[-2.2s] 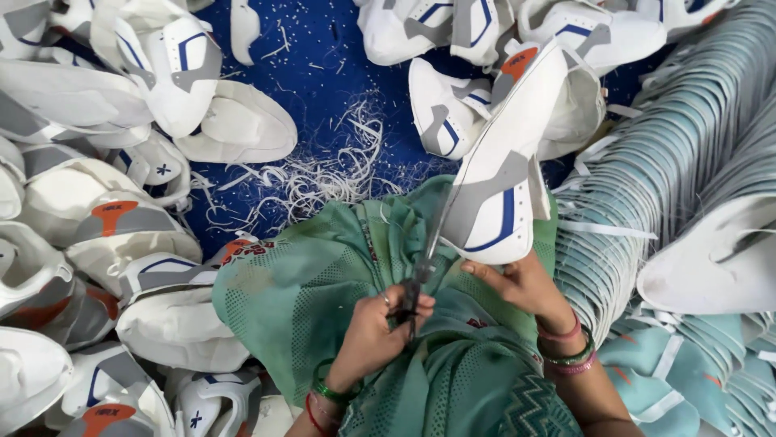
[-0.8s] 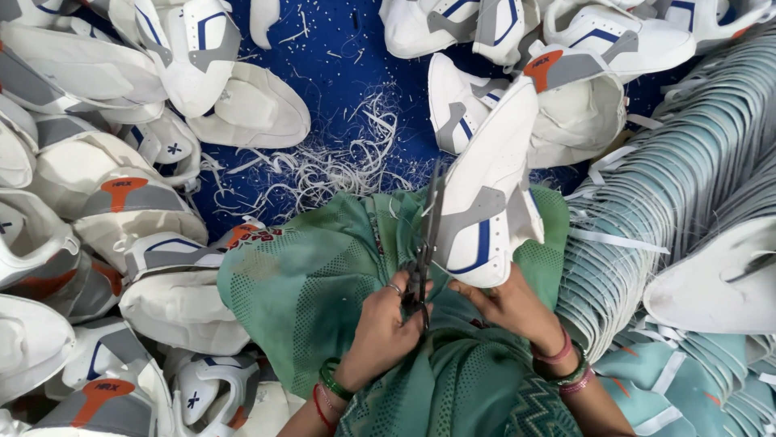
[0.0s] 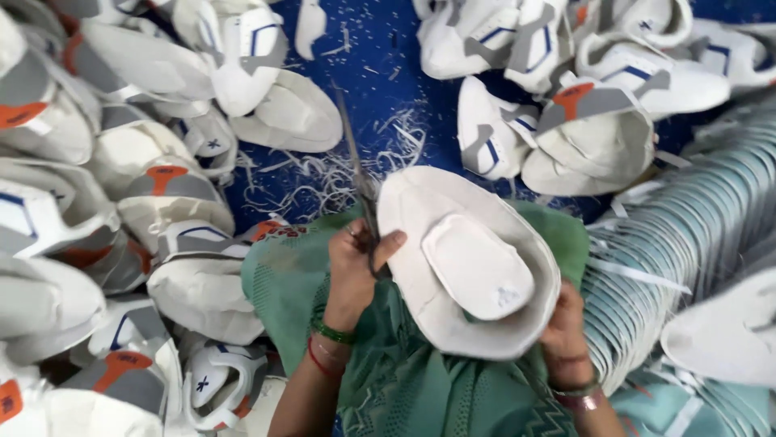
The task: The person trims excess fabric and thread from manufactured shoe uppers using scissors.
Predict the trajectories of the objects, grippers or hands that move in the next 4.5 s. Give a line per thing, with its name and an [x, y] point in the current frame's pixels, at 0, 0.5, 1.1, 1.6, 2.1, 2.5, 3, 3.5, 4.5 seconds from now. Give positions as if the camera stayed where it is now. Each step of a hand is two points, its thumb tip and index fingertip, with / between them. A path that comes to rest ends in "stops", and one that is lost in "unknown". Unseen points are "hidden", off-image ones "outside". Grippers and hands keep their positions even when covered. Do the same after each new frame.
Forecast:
large metal scissors: [363, 188] [371, 225] [380, 262] [402, 259] [486, 277] [511, 236] [511, 241] [494, 226] [369, 132]
white and grey shoe upper: [492, 131] [492, 131] [484, 188] [582, 40] [630, 5] [629, 10] [639, 39] [742, 92] [602, 277]
white and grey shoe upper: [589, 140] [589, 140] [604, 155] [580, 242] [568, 162] stops
white and grey shoe upper: [655, 75] [655, 75] [655, 75] [590, 170] [479, 193] [462, 170] [489, 168] [410, 159] [416, 103]
white and grey shoe upper: hidden hidden hidden hidden hidden hidden hidden [505, 162] [427, 86]
white and grey shoe upper: hidden hidden hidden hidden [566, 150] [491, 110] stops
right hand: [562, 277]/[527, 265] [626, 417]/[607, 417] [494, 211]/[500, 187] outside outside outside outside outside [648, 336]/[621, 304]

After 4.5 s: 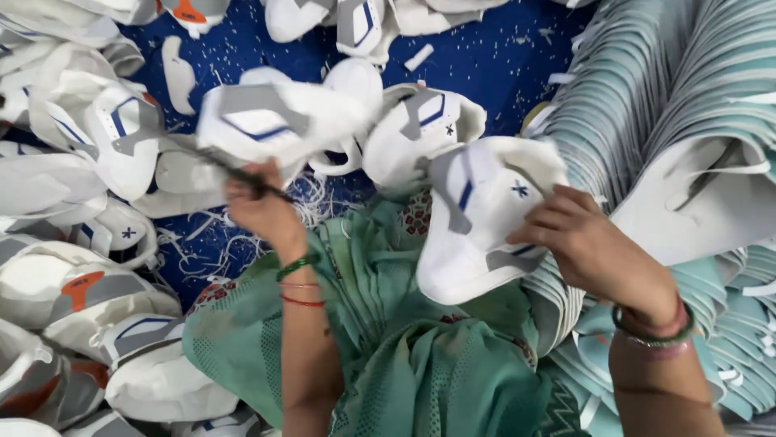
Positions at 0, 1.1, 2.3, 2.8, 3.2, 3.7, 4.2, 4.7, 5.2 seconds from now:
large metal scissors: [236, 174] [391, 242] [396, 240] [420, 236] [410, 235] [391, 224] [386, 213] [427, 172] [412, 218]
white and grey shoe upper: [487, 218] [473, 192] [463, 194] [461, 195] [463, 194] [462, 185] [506, 163] [497, 181] [499, 180]
white and grey shoe upper: [281, 124] [320, 175] stops
left hand: [276, 163]/[263, 172] [378, 273]/[365, 244] [372, 268]/[366, 249] [386, 253]/[387, 239] [381, 255]/[382, 241] [373, 260]/[365, 242] [424, 244]/[398, 221] [445, 209]/[434, 202] [378, 243]/[375, 218]
right hand: [550, 252]/[515, 234] [460, 217]/[463, 204] [477, 220]/[471, 209] [480, 207]/[480, 205] [496, 203]/[495, 201] [438, 215]/[435, 186] [521, 170]/[517, 154] [547, 187]/[552, 173] [487, 192]/[487, 189]

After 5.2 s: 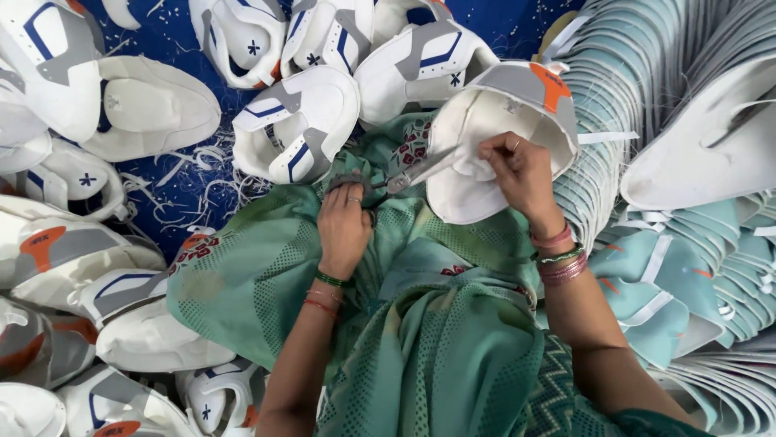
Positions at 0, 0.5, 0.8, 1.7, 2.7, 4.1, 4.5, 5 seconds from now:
large metal scissors: [400, 182] [409, 184] [391, 180] [398, 158] [243, 143] [371, 238] [379, 240] [374, 233]
white and grey shoe upper: [500, 140] [497, 139] [503, 136] [500, 138] [404, 138] [500, 120] [502, 119] [498, 128]
left hand: [362, 209]/[358, 183] [368, 203]/[368, 186] [362, 218]/[358, 198] [391, 199]/[378, 175] [331, 177]/[308, 172] [379, 279]/[379, 255] [378, 288]/[373, 273] [379, 278]/[377, 260]
right hand: [485, 153]/[485, 150] [485, 160]/[488, 161] [486, 186]/[482, 176] [484, 173]/[484, 170] [477, 182]/[441, 149] [557, 135]/[468, 121] [562, 140]/[474, 124] [563, 145]/[472, 129]

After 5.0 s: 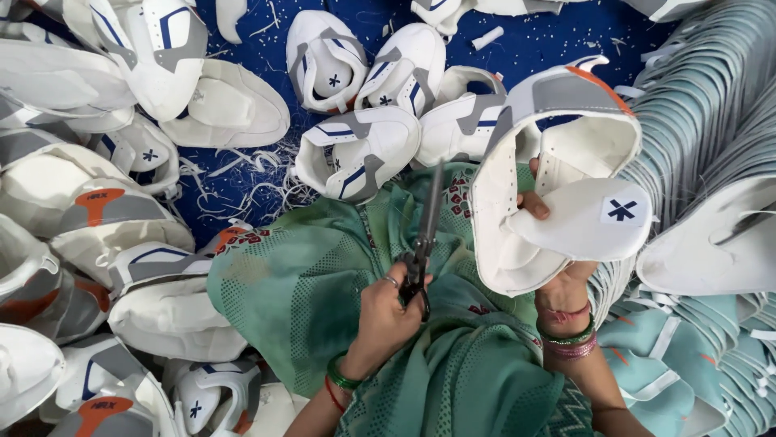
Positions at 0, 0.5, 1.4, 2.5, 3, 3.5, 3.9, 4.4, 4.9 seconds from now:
large metal scissors: [423, 246] [415, 251] [392, 241] [411, 256] [401, 262] [375, 208] [329, 167] [382, 236] [439, 294]
white and grey shoe upper: [555, 176] [536, 167] [529, 172] [535, 169] [520, 177] [503, 180] [453, 224] [518, 137] [488, 156]
left hand: [419, 289]/[421, 271] [409, 290]/[411, 267] [353, 251]/[355, 236] [383, 279]/[384, 253] [376, 274]/[379, 256] [377, 250]/[405, 240] [362, 204]/[377, 190] [394, 276]/[391, 253] [376, 282]/[390, 262]
right hand: [613, 201]/[533, 173] [562, 203]/[542, 168] [533, 200]/[535, 169] [598, 186]/[555, 156] [585, 185]/[540, 160] [506, 227]/[502, 193] [486, 232]/[506, 197] [571, 190]/[543, 165] [556, 216]/[523, 175]

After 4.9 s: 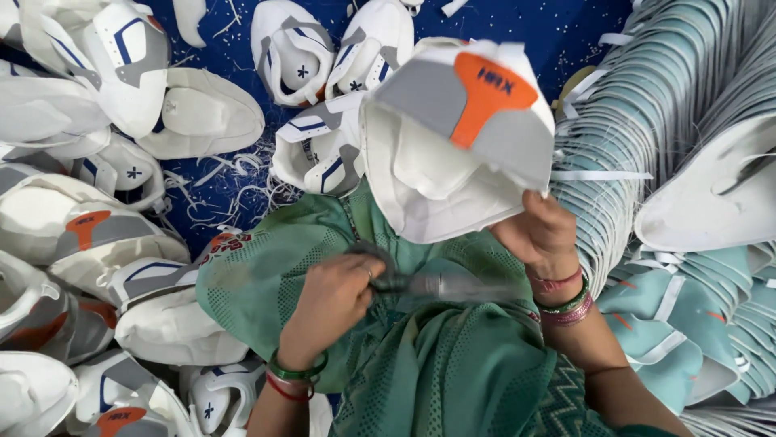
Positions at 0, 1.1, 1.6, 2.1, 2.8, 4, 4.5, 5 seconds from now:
large metal scissors: [424, 285] [404, 253] [404, 249] [322, 235] [209, 226] [248, 226] stops
white and grey shoe upper: [458, 140] [450, 151] [438, 156] [449, 159] [342, 188] [380, 207] [376, 211] [386, 218]
left hand: [360, 280]/[372, 258] [349, 275]/[356, 247] [351, 277]/[359, 252] [363, 254]/[348, 241] [302, 234]/[292, 233] [328, 264]/[328, 232] [329, 258]/[328, 229] [307, 245]/[320, 224]
right hand: [533, 194]/[498, 155] [543, 194]/[502, 154] [529, 195]/[491, 166] [503, 173]/[482, 144] [455, 227]/[440, 200] [474, 219]/[444, 165] [452, 217]/[440, 160] [461, 185]/[446, 181]

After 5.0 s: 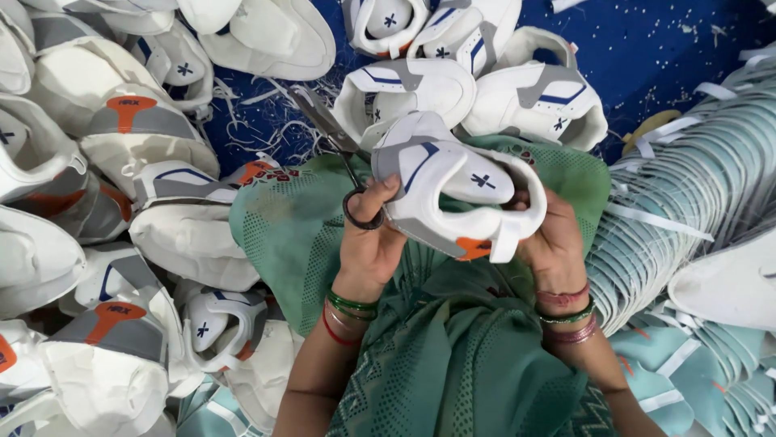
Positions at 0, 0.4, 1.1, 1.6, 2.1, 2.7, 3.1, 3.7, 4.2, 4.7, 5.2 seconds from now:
large metal scissors: [339, 140] [362, 157] outside [404, 196] [384, 195] [553, 177] [483, 182] [484, 225] [499, 222] [506, 223] [497, 221]
white and grey shoe upper: [458, 188] [472, 195] hidden hidden hidden hidden hidden hidden hidden hidden hidden
white and grey shoe upper: [536, 100] [536, 100] [536, 100] [536, 100] [552, 103] [529, 112] [501, 89] stops
white and grey shoe upper: [400, 97] [400, 97] [400, 97] [428, 111] outside outside outside [612, 189] [667, 190] [617, 187] [653, 186]
left hand: [389, 184]/[406, 169] [403, 184]/[406, 182] outside [386, 221]/[388, 202] [410, 246]/[403, 216] [513, 254]/[547, 243] [486, 251]/[494, 229] [441, 243]/[445, 218] [451, 230]/[464, 206] [459, 230]/[468, 207] [452, 233]/[462, 207]
right hand: [532, 184]/[518, 175] [531, 214]/[525, 187] [541, 204]/[531, 191] [414, 156]/[407, 116] outside/[649, 4] outside outside/[773, 190] [605, 232]/[605, 220] [591, 246]/[598, 223] [610, 227]/[605, 231] [583, 233]/[586, 224]

